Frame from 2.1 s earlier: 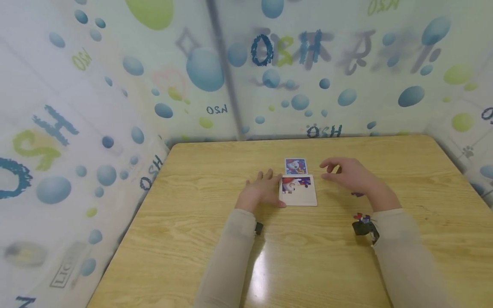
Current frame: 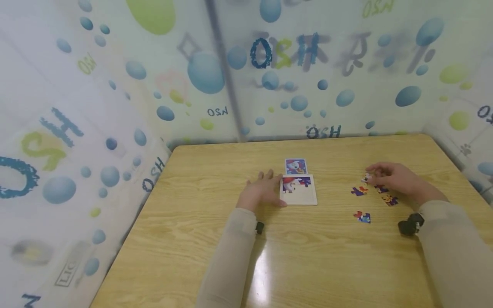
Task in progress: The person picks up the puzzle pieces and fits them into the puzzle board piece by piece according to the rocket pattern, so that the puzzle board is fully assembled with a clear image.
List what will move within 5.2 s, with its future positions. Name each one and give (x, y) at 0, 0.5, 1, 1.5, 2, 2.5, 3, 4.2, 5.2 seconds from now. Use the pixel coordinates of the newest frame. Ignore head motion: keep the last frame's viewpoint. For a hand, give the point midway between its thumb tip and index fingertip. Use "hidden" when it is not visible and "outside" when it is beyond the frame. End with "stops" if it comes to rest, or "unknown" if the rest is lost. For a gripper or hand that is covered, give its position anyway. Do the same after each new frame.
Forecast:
white cartoon face puzzle piece: (367, 178) (367, 177) (367, 178) (366, 179) (366, 179) (366, 179) (366, 179) (364, 179) (342, 167)
right hand: (362, 174) (362, 177) (361, 178) (361, 179) (361, 179) (360, 179) (360, 179) (360, 179) (334, 169)

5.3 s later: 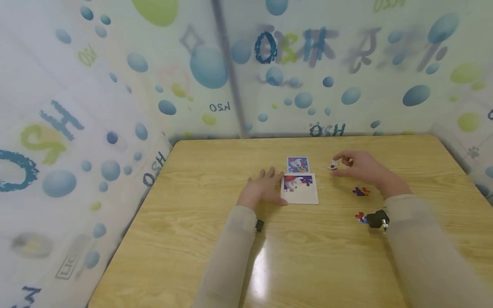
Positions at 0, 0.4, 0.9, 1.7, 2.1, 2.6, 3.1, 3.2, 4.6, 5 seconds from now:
white cartoon face puzzle piece: (334, 165) (300, 182) (299, 184) stops
right hand: (327, 168) (296, 182) (294, 188) (293, 188) (293, 188) (316, 170) (359, 176) (363, 177) (382, 192) (381, 189)

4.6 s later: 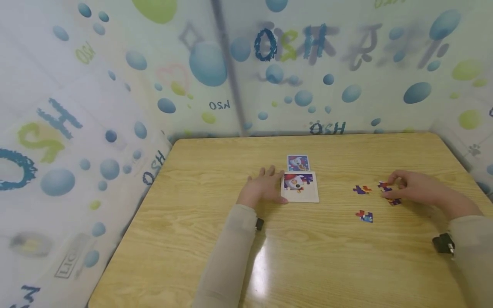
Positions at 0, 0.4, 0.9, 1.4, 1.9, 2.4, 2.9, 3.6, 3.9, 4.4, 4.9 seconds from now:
purple and red puzzle piece: (385, 187) (384, 183) (383, 181) (382, 181) (382, 182) (380, 179) (334, 176) (309, 183) stops
right hand: (382, 190) (382, 187) (384, 183) (384, 183) (385, 184) (382, 182) (334, 179) (308, 186) stops

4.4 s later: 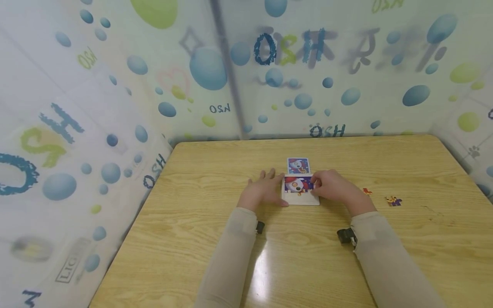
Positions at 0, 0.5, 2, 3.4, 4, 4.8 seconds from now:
right hand: (308, 189) (307, 189) (307, 189) (305, 190) (301, 190) (325, 174)

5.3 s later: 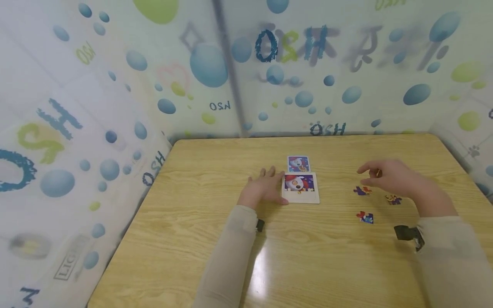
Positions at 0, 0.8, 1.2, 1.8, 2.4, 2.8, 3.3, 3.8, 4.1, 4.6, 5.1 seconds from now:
blue and red puzzle piece: (365, 217) (365, 217) (361, 217) (357, 217) (350, 216) (330, 207) (298, 196) (290, 194) stops
right hand: (355, 178) (363, 212) (356, 219) (354, 222) (346, 221) (327, 210) (298, 199) (288, 197) stops

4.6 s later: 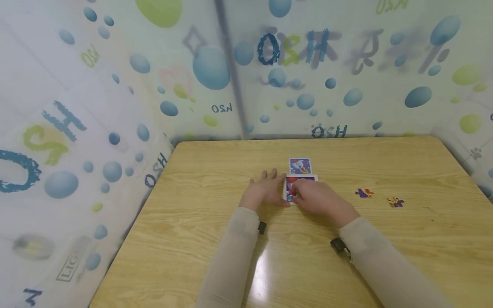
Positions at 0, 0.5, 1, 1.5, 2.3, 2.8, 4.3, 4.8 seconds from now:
purple and orange puzzle piece: (364, 193) (364, 193) (364, 193) (364, 194) (364, 194) (363, 194) (307, 197) (302, 196)
right hand: (289, 198) (288, 197) (289, 196) (346, 186) (363, 196) (362, 197) (305, 198) (299, 198)

